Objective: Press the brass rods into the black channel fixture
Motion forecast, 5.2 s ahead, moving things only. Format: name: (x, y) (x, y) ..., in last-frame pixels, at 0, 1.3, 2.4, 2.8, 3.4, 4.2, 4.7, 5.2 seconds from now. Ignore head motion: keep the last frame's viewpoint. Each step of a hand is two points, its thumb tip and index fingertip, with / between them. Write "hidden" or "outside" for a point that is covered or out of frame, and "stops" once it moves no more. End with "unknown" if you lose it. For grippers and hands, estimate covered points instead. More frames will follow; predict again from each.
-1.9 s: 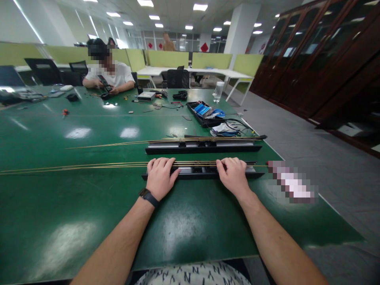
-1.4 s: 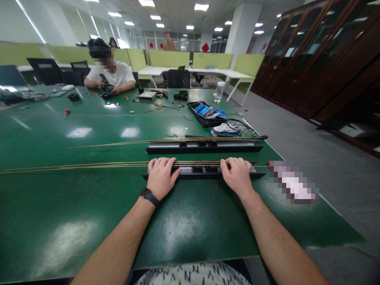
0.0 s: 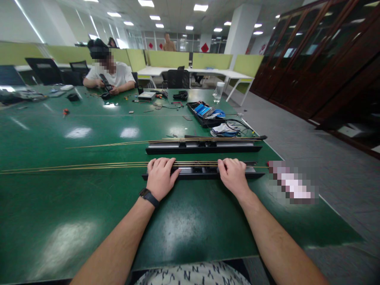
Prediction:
right hand: (220, 161)/(223, 169) (221, 161)/(223, 169) (210, 167)/(222, 169) (208, 167)/(221, 169) (211, 168)/(224, 168) (213, 168)/(223, 164) (214, 168)/(220, 162) (214, 168)/(218, 159)

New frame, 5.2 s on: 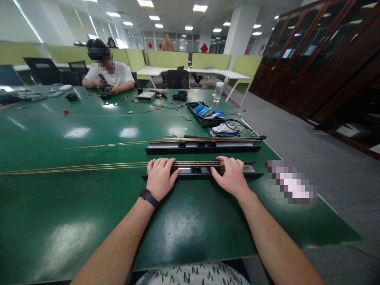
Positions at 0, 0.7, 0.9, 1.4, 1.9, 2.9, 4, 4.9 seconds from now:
right hand: (214, 168)/(217, 159) (212, 168)/(216, 162) (212, 168)/(217, 162) (214, 167)/(219, 162) (215, 168)/(222, 162) (227, 162)/(226, 164) (228, 162)/(226, 160) (224, 162)/(222, 160)

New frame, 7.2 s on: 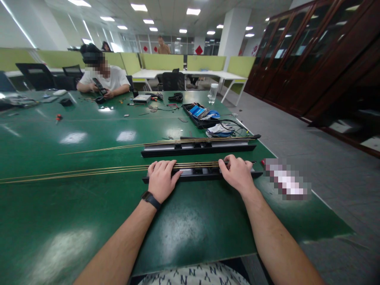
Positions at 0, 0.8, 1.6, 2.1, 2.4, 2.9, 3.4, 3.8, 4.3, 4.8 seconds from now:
left hand: (180, 170)/(177, 162) (180, 171)/(177, 162) (181, 170)/(177, 162) (180, 170)/(177, 162) (180, 171)/(177, 163) (180, 170)/(176, 162) (180, 171)/(177, 162) (179, 170)/(178, 164) (178, 165)/(179, 167) (179, 163)/(179, 167)
right hand: (219, 160)/(224, 162) (209, 167)/(217, 155) (209, 167)/(219, 156) (210, 167)/(220, 160) (211, 167)/(220, 162) (213, 166)/(220, 160) (224, 162)/(221, 164) stops

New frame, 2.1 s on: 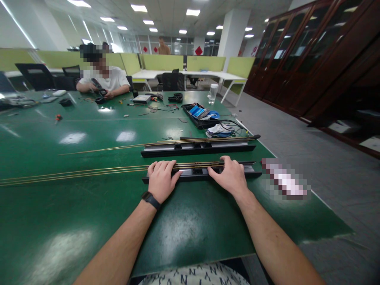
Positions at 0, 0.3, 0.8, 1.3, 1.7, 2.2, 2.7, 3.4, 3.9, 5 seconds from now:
right hand: (210, 167)/(220, 160) (211, 167)/(220, 162) (213, 167)/(220, 161) (224, 162)/(221, 164) (223, 162)/(221, 165) (223, 161)/(221, 166) (224, 160)/(219, 166) (221, 165)/(219, 162) (225, 164)/(220, 162) (222, 164)/(218, 161)

